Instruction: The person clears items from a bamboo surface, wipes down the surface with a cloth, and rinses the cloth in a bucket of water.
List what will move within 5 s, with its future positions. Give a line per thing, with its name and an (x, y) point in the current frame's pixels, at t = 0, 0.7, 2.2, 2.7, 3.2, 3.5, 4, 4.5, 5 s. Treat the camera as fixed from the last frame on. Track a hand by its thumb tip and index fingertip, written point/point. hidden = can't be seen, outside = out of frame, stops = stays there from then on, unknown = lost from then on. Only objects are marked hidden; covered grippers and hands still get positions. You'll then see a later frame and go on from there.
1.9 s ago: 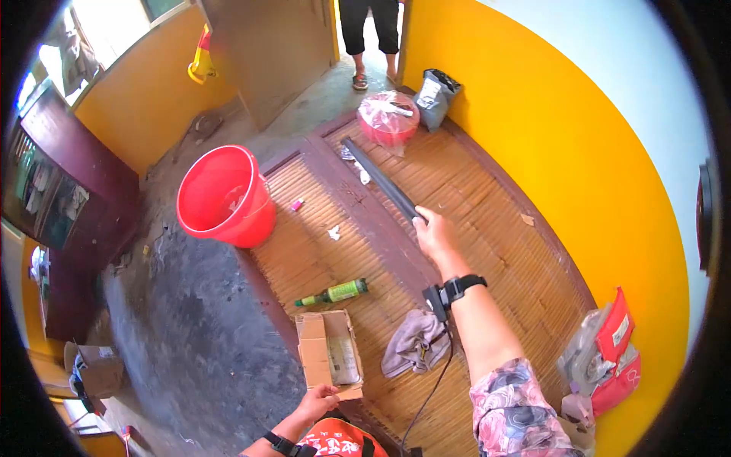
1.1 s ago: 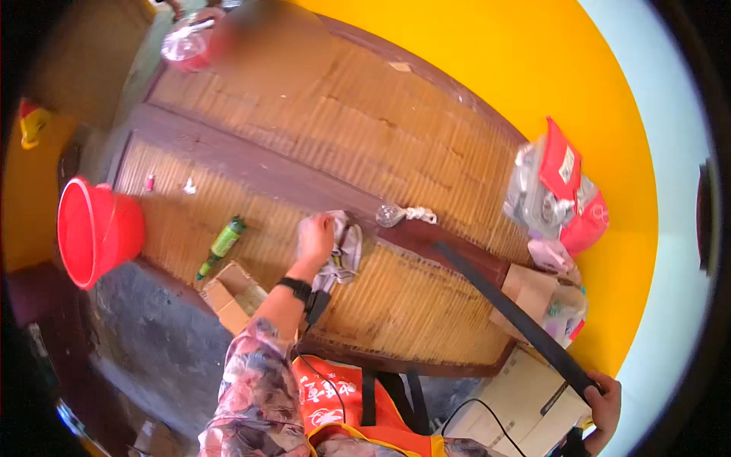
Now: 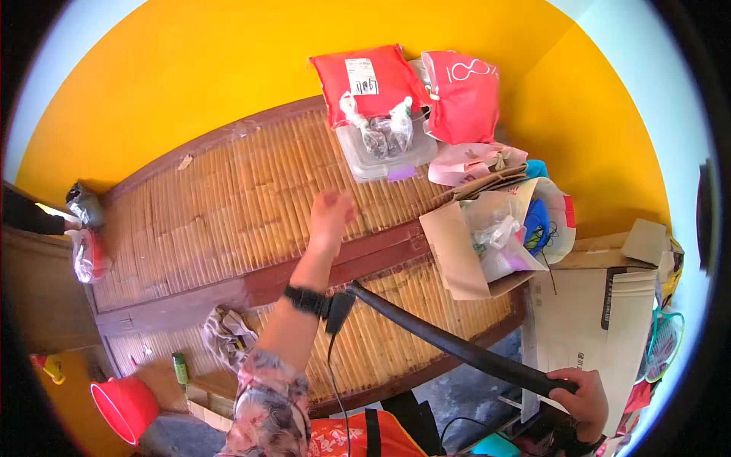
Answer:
long black bar: (463, 348) (430, 339) (531, 415) hidden outside hidden hidden hidden hidden
grey cloth with striped edge: (228, 336) (232, 333) (256, 415) (223, 346) (327, 425) outside outside outside outside
left hand: (346, 196)/(344, 199) (231, 348)/(209, 341) (206, 433)/(219, 415) (165, 352)/(180, 339) outside unknown
right hand: (554, 396)/(554, 378) (564, 393)/(574, 365) unknown

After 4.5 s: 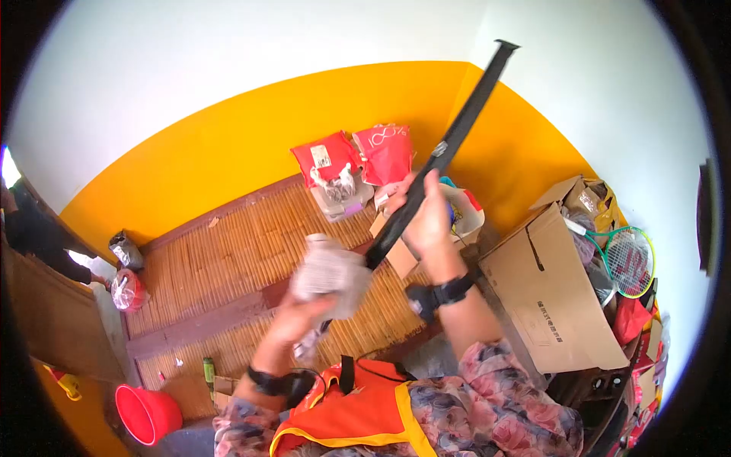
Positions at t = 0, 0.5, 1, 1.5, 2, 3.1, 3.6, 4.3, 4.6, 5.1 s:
long black bar: (425, 183) (437, 164) (343, 189) (480, 263) (603, 266) (593, 254) hidden hidden hidden hidden
grey cloth with striped edge: (329, 280) (382, 308) (393, 222) (313, 178) (359, 239) (398, 255) (355, 280) (252, 282) (307, 255) (282, 202)
left hand: (339, 303)/(330, 264) (388, 319)/(381, 291) (399, 235)/(379, 212) (306, 155)/(297, 143) (341, 203)/(335, 194) (391, 246)/(384, 241) (322, 277)/(328, 278) (246, 310)/(238, 305) (243, 287)/(237, 282) (243, 288)/(236, 282)
right hand: (436, 171)/(413, 181) (396, 233)/(390, 235) (394, 297)/(398, 285) (531, 321)/(537, 311) (606, 305)/(613, 292) (599, 283)/(602, 276) (356, 273)/(357, 263) (247, 287)/(246, 283) (309, 246)/(312, 234) (273, 191)/(277, 185)

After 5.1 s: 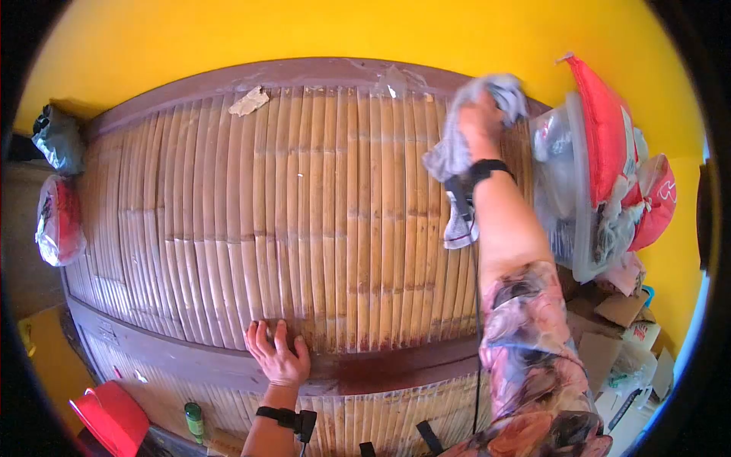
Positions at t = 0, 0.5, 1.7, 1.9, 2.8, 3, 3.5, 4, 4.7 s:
grey cloth with striped edge: (466, 137) (204, 327) (470, 246) (348, 341) (485, 124) (459, 90) (510, 111) (389, 103) (206, 154)
left hand: (293, 341)/(279, 324) (297, 344)/(279, 324) (285, 339)/(279, 334) (282, 341)/(276, 334) (318, 269)/(294, 243) stops
right hand: (461, 97)/(473, 88) (234, 276)/(210, 258) (425, 270)/(430, 253) (339, 377)/(330, 373) (492, 122)/(515, 112) (462, 84)/(474, 81) (531, 94)/(536, 91) (451, 97)/(452, 84) (257, 103)/(255, 94)

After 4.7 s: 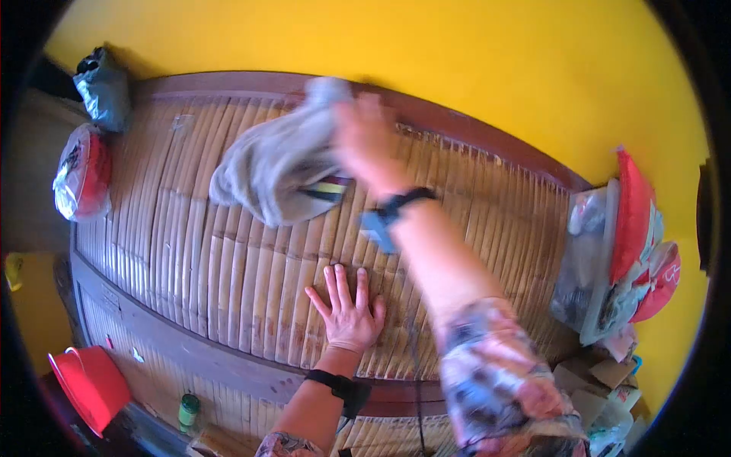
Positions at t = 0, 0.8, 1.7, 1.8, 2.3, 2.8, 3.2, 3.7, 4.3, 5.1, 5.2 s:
grey cloth with striped edge: (286, 162) (313, 248) (420, 257) (388, 206) (278, 260) (233, 291) (297, 358) (199, 344) (394, 421) (283, 432) (283, 437)
small open cardboard box: (217, 444) (217, 444) (217, 444) (217, 444) (217, 444) (217, 444) (217, 444) (217, 444) (217, 444) outside outside
left hand: (375, 301)/(358, 273) (377, 301)/(355, 276) (414, 288)/(436, 272) (374, 236)/(389, 211) (304, 302)/(296, 280) (228, 323)/(212, 306) (331, 383)/(320, 370) (204, 360)/(185, 347) (378, 439)/(384, 428) outside outside
right hand: (353, 127)/(351, 117) (448, 275)/(452, 262) (476, 292)/(483, 279) (476, 291)/(484, 279) (475, 290)/(483, 278) (473, 290)/(482, 277) (473, 289)/(482, 276) (473, 288)/(483, 274) (475, 284)/(488, 269) (280, 444)/(280, 433) (285, 453)/(280, 438)

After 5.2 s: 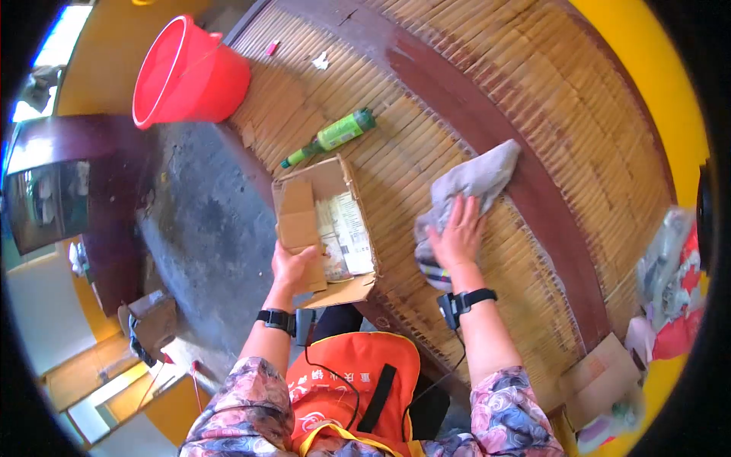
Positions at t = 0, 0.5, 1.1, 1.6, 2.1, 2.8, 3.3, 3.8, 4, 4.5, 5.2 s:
grey cloth with striped edge: (463, 200) (464, 220) (464, 220) (464, 220) (464, 220) (464, 220) (464, 220) (464, 220) (464, 220) (459, 227) (311, 223)
small open cardboard box: (326, 234) (343, 260) (604, 307) (623, 288) stops
green bottle: (333, 135) (333, 135) (333, 135) (333, 135) (342, 134) (602, 244) (670, 261) (656, 257) stops
left hand: (314, 249)/(297, 236) (304, 281)/(298, 254) (631, 306)/(630, 291) (460, 263)/(459, 256) (326, 164)/(318, 141) (620, 307)/(635, 296) (530, 239)/(550, 218) (535, 237)/(552, 218) (535, 237)/(551, 218) (474, 246)/(474, 216) (311, 225)/(310, 203)
right hand: (431, 231)/(461, 198) (388, 295)/(391, 273) (588, 341)/(592, 333) (614, 313)/(608, 301) (520, 288)/(534, 287) (597, 275)/(619, 263) (677, 253)/(675, 256) (674, 255)/(673, 263) (676, 261)/(674, 266) (536, 331)/(539, 331) (523, 329)/(525, 332)

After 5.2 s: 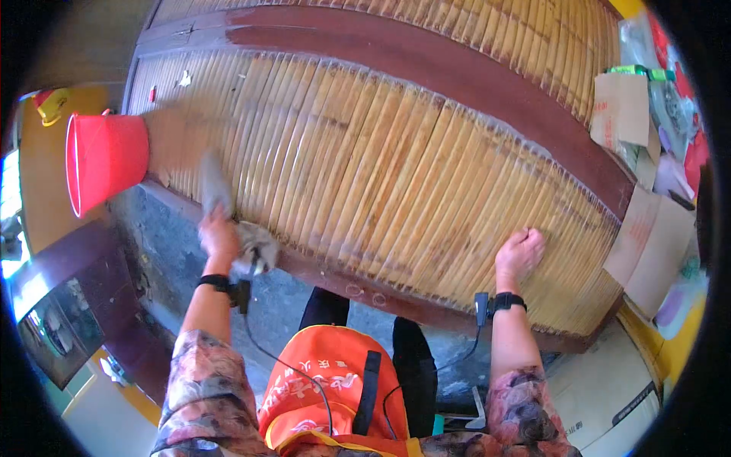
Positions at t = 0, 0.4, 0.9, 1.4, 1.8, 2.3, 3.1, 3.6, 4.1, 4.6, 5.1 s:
grey cloth with striped edge: (234, 223) (443, 267) (238, 227) (537, 352) (545, 326) (590, 343) (525, 316) (570, 308) (500, 318) (472, 300) (372, 275)
left hand: (230, 224)/(221, 205) (424, 319)/(436, 294) (244, 256)/(240, 239) (452, 345)/(457, 317) (430, 306)/(445, 269) (434, 312)/(446, 271) (442, 314)/(452, 279) (442, 313)/(452, 279) (445, 316)/(459, 289) (422, 304)/(424, 298) (378, 300)/(373, 273)
right hand: (524, 230)/(528, 232) (530, 254)/(533, 253) (517, 283)/(520, 284) (538, 363)/(547, 348) (534, 339)/(537, 335) (585, 347)/(590, 347) (535, 331)/(539, 320) (582, 304)/(595, 313) (529, 325)/(530, 320) (467, 310)/(487, 308) (520, 307)/(525, 303)

